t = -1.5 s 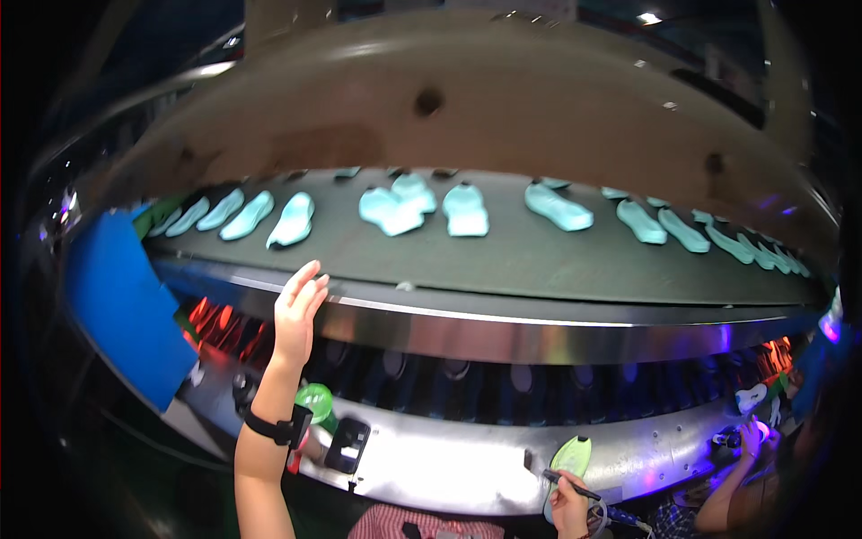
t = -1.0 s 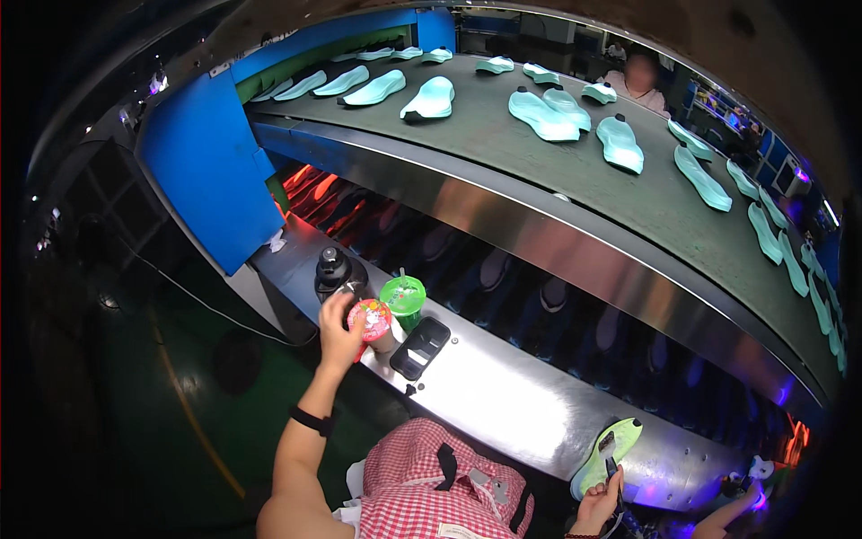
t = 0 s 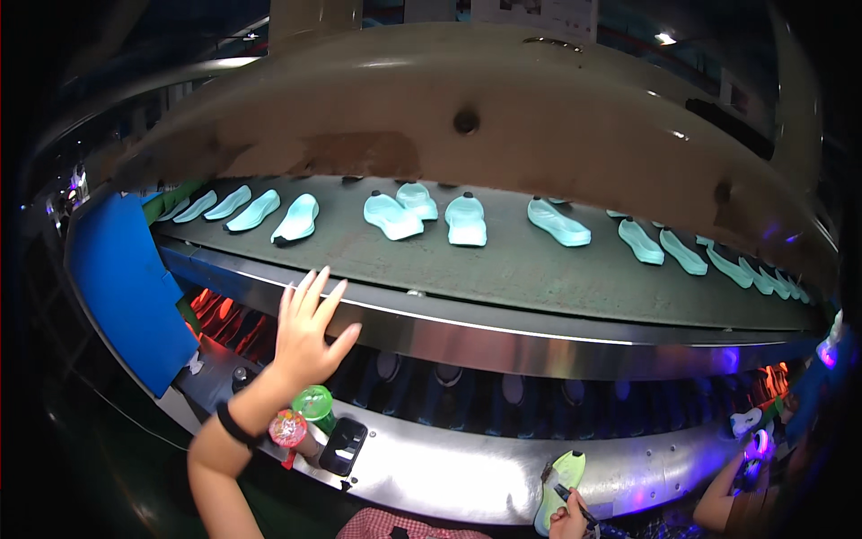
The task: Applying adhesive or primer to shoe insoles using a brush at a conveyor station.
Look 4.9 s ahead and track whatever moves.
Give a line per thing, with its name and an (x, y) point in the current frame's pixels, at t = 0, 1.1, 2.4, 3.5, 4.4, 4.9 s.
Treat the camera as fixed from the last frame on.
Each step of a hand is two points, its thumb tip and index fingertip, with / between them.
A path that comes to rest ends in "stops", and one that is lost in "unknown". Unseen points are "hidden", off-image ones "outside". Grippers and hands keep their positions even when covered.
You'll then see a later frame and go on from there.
black-handled glue brush: (571, 501) (559, 494) (489, 463) (483, 510) (479, 530) (502, 525)
light blue shoe sole: (392, 216) (503, 265) (452, 491) (414, 458) (472, 466) (463, 499)
left hand: (356, 332)/(341, 286) (519, 254)/(522, 235) (415, 459)/(468, 465) (357, 439)/(425, 433) (423, 465)/(454, 470) (431, 486)/(455, 493)
right hand: (572, 498)/(562, 503) (560, 503)/(551, 499) (480, 465)/(481, 458) (472, 523)/(468, 511) outside/(462, 526) outside/(484, 531)

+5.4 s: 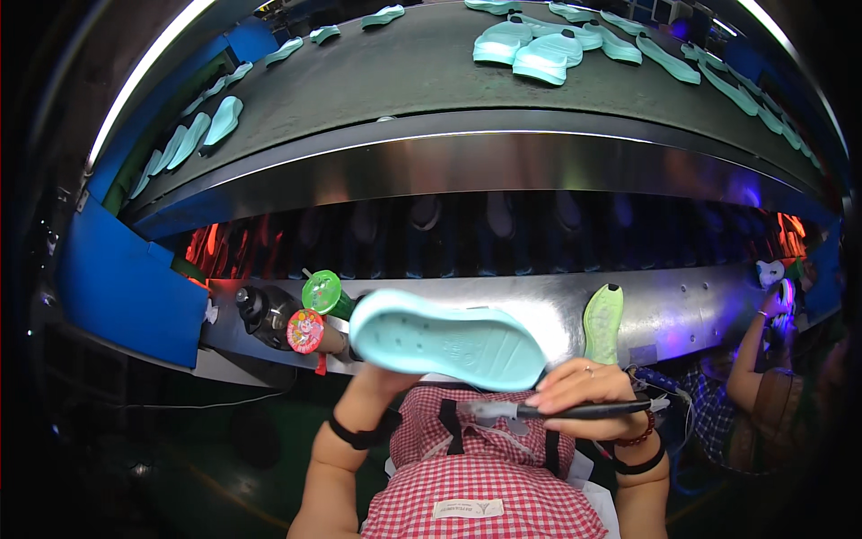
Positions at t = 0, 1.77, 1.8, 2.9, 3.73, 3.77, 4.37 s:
black-handled glue brush: (563, 410) (528, 356) (525, 361) (562, 371) (591, 327) stops
light blue shoe sole: (448, 341) (460, 279) (463, 280) (489, 339) (283, 106) (271, 99) (254, 106)
left hand: (390, 308)/(437, 305) (406, 309)/(460, 283) (408, 308)/(463, 284) (464, 327)/(487, 331) (244, 143)/(291, 109) (235, 149)/(279, 112) (482, 85)/(456, 48)
right hand: (547, 418)/(540, 400) (507, 386)/(500, 367) (509, 386)/(500, 368) (552, 387)/(535, 376) (600, 325)/(592, 312) (596, 326)/(589, 313) (602, 334)/(598, 322)

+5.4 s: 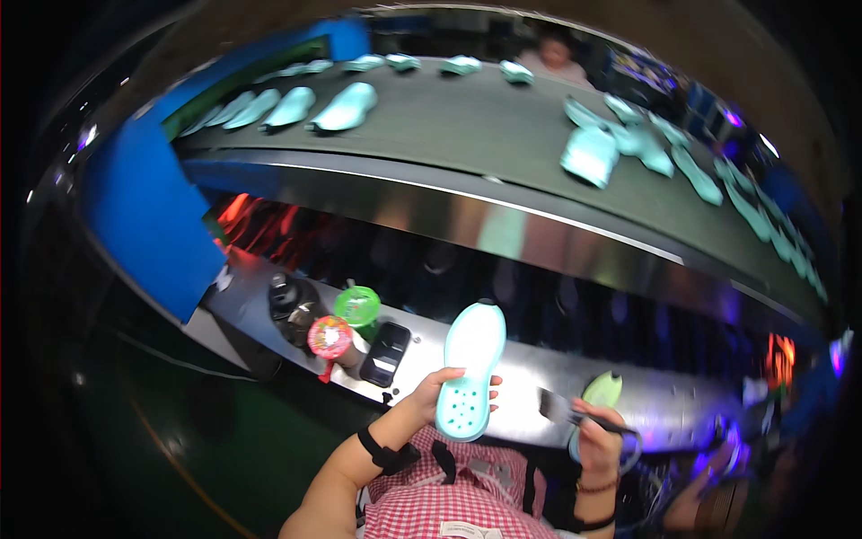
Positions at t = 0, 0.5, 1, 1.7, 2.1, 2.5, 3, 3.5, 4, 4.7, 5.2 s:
black-handled glue brush: (587, 419) (521, 390) (527, 428) (544, 430) (539, 426) (552, 463) (570, 455) (549, 429) (532, 431) (549, 439) (529, 437)
light blue shoe sole: (470, 371) (501, 406) (497, 403) (470, 368) (510, 355) (539, 402) (514, 413) (489, 394) (486, 388) (484, 365) (514, 345)
left hand: (463, 373)/(500, 365) (463, 375)/(507, 377) (457, 368)/(514, 374) (400, 349)/(479, 342) (457, 369)/(507, 360) (497, 391)/(518, 399) (468, 393)/(492, 400) (441, 354)/(504, 362) (431, 356)/(499, 353) (433, 345)/(493, 335) (457, 361)/(505, 348)
right hand: (585, 428)/(588, 410) (515, 394)/(517, 383) (518, 429)/(516, 415) (532, 444)/(533, 429) (532, 433)/(529, 418) (543, 470)/(536, 455) (561, 461)/(558, 448) (538, 437)/(540, 420) (521, 441)/(522, 424) (538, 456)/(534, 441) (518, 443)/(516, 427)

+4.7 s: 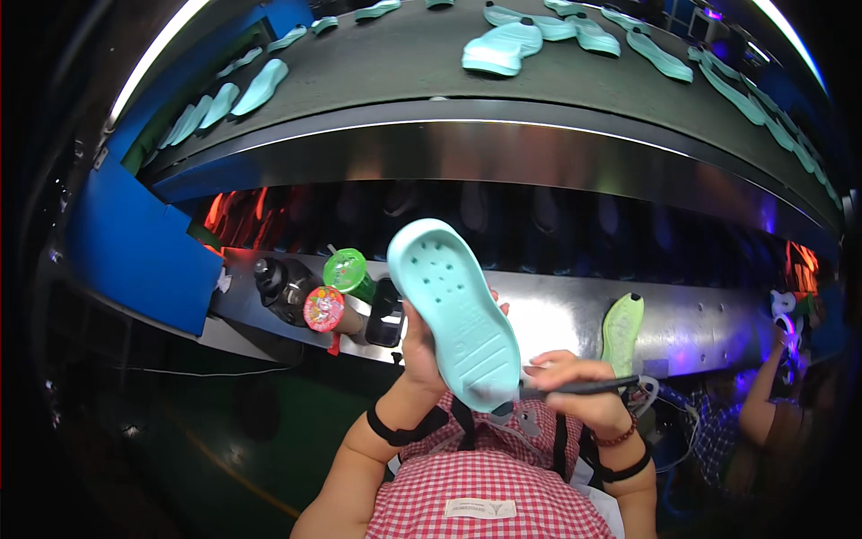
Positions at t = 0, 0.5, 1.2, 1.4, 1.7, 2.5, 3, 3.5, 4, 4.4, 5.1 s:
black-handled glue brush: (555, 389) (530, 390) (544, 401) (557, 400) (561, 390) (645, 336) (623, 342) (602, 341) (600, 344) (625, 345) (576, 344)
light blue shoe sole: (455, 315) (487, 286) (541, 320) (537, 349) (521, 348) (454, 205) (304, 57) stops
light blue shoe sole: (501, 47) (501, 47) (501, 47) (501, 47) (501, 47) (501, 47) (473, 39) (446, 58) (511, 61) (618, 82) (530, 345)
left hand: (400, 301)/(472, 275) (432, 313)/(489, 288) (488, 316)/(524, 317) (505, 336)/(526, 340) (499, 337)/(514, 335) (393, 220)/(453, 211) (467, 92)/(448, 75) (461, 54)/(459, 40) (622, 76)/(634, 70) (520, 112)/(508, 86) (465, 314)/(517, 312)
right hand: (544, 411)/(537, 394) (518, 398)/(513, 380) (539, 414)/(527, 400) (557, 414)/(536, 402) (569, 401)/(553, 389) (651, 342)/(647, 325) (626, 342)/(623, 332) (613, 349)/(605, 342) (612, 358)/(602, 352) (618, 349)/(618, 337) (578, 347)/(574, 329)

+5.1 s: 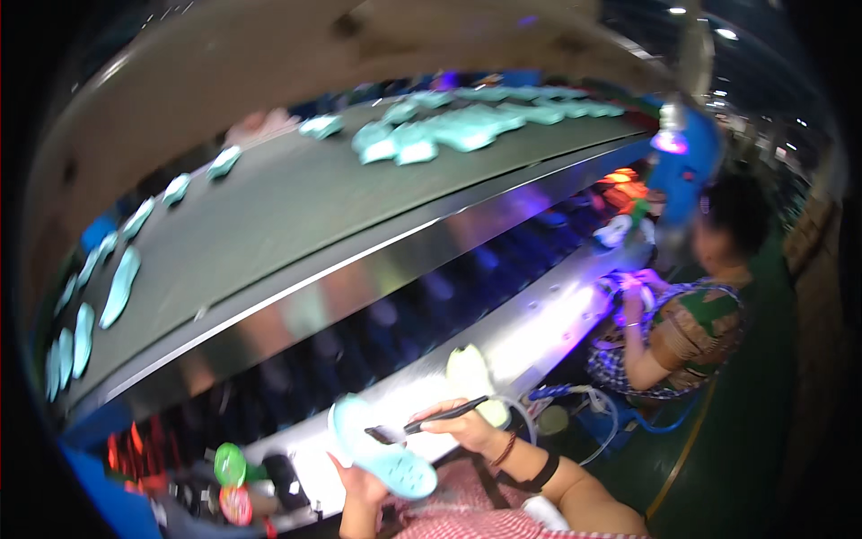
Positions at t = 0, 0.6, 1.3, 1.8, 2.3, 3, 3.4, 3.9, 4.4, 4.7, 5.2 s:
black-handled glue brush: (426, 422) (375, 463) (389, 470) (403, 471) (405, 454) (422, 485) (435, 462) (409, 456) (392, 479) (422, 494) (410, 484)
light blue shoe sole: (380, 449) (357, 457) (352, 462) (302, 462) (301, 449) (394, 453) (373, 462) (358, 470) (340, 465) (316, 466) (312, 436)
left hand: (331, 451)/(371, 426) (315, 458)/(351, 430) (301, 465)/(341, 432) (260, 485)/(289, 434) (262, 473)/(297, 424) (359, 463)/(385, 449) (332, 473)/(361, 463) (298, 459)/(349, 429) (286, 466)/(327, 427) (267, 474)/(304, 429) (293, 469)/(317, 427)
right hand: (428, 423)/(416, 413) (378, 473)/(365, 463) (389, 474)/(376, 466) (406, 483)/(391, 475) (405, 469)/(392, 460) (428, 491)/(408, 492) (438, 475)/(420, 476) (405, 470)/(392, 459) (396, 491)/(383, 482) (419, 500)/(403, 494) (405, 495)/(389, 485)

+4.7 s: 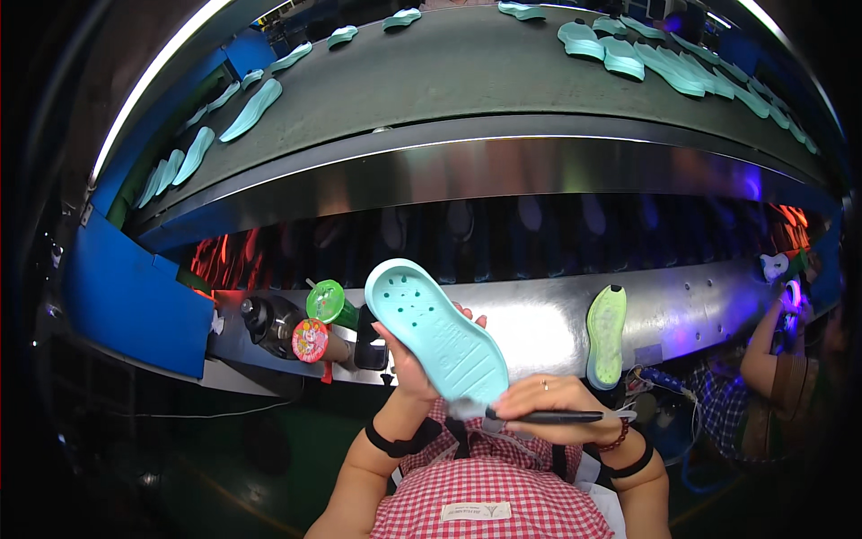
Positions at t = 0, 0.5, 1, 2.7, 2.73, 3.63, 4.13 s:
black-handled glue brush: (525, 415) (520, 399) (531, 380) (537, 324) (540, 321) (555, 358) (621, 339)
light blue shoe sole: (436, 337) (450, 303) (466, 297) (485, 321) (483, 320) (448, 308) (303, 90)
left hand: (371, 325)/(441, 292) (406, 330)/(456, 296) (414, 322)/(469, 295) (461, 331)/(479, 314) (459, 329)/(478, 312) (406, 328)/(435, 301) (263, 181)/(302, 163)
right hand: (518, 420)/(509, 406) (508, 408)/(500, 390) (512, 406)/(502, 390) (516, 323)/(516, 321) (521, 320)/(519, 316) (587, 345)/(570, 337) (639, 341)/(629, 338)

